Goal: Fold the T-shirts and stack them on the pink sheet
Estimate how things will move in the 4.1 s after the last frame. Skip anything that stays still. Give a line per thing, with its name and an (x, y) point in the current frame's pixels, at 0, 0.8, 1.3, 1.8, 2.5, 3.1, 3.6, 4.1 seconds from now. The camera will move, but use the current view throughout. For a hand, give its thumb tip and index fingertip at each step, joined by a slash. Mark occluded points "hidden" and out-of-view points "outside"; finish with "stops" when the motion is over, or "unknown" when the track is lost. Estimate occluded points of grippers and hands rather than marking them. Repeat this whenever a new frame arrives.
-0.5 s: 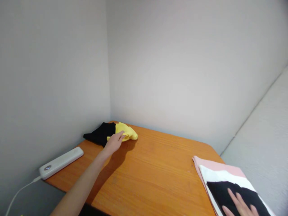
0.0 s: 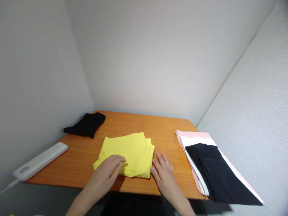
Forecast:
yellow T-shirt: (127, 154) (127, 161) (140, 170) (166, 190) (139, 156) (132, 155) (134, 154) (140, 155)
left hand: (121, 165)/(126, 164) (125, 179)/(127, 169) unknown
right hand: (153, 168)/(151, 158) (145, 169)/(144, 163) unknown

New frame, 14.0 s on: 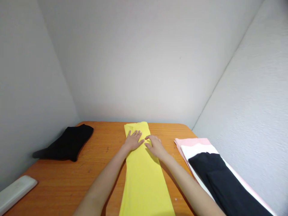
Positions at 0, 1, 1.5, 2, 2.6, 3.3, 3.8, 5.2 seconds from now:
yellow T-shirt: (143, 171) (153, 206) outside outside (147, 196) (142, 189) (146, 200) (168, 207)
left hand: (143, 140)/(142, 134) outside outside outside (136, 180)/(134, 165) outside outside unknown
right hand: (146, 143)/(145, 139) outside outside outside (146, 181)/(148, 166) (166, 203)/(173, 210) (170, 208)/(175, 209) (174, 213)/(180, 206)

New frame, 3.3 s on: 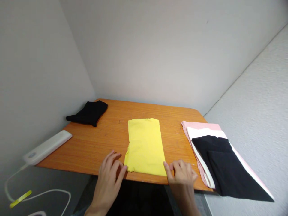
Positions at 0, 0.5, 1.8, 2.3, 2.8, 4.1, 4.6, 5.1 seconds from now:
yellow T-shirt: (145, 146) (146, 152) (153, 156) (256, 176) (257, 170) (218, 139) (237, 179) (237, 179)
black T-shirt with white logo: (90, 113) (90, 113) (90, 113) (90, 113) (90, 113) (90, 113) (85, 112) (122, 134)
left hand: (125, 166)/(124, 167) (129, 174)/(127, 173) unknown
right hand: (164, 163)/(170, 169) (167, 166)/(171, 169) (170, 171)/(176, 168) (258, 186)/(266, 184) (270, 185)/(280, 183) unknown

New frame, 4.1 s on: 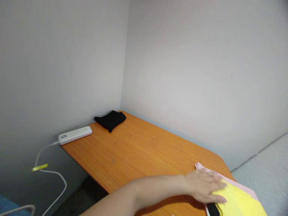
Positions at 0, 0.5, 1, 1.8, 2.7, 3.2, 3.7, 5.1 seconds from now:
yellow T-shirt: (238, 202) outside stops
black T-shirt with white logo: (111, 120) (109, 117) (128, 148) (135, 205) outside outside (137, 192) (141, 170)
left hand: (228, 203)/(226, 185) (120, 125)/(118, 120) (126, 143)/(126, 142) (137, 201)/(129, 208) (84, 197)/(88, 189) unknown

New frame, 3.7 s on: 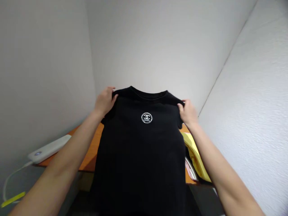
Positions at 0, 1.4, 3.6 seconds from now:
black T-shirt with white logo: (142, 153) (138, 149) (139, 157)
left hand: (114, 99)/(111, 94) (125, 129)/(125, 123) (178, 181)/(177, 172)

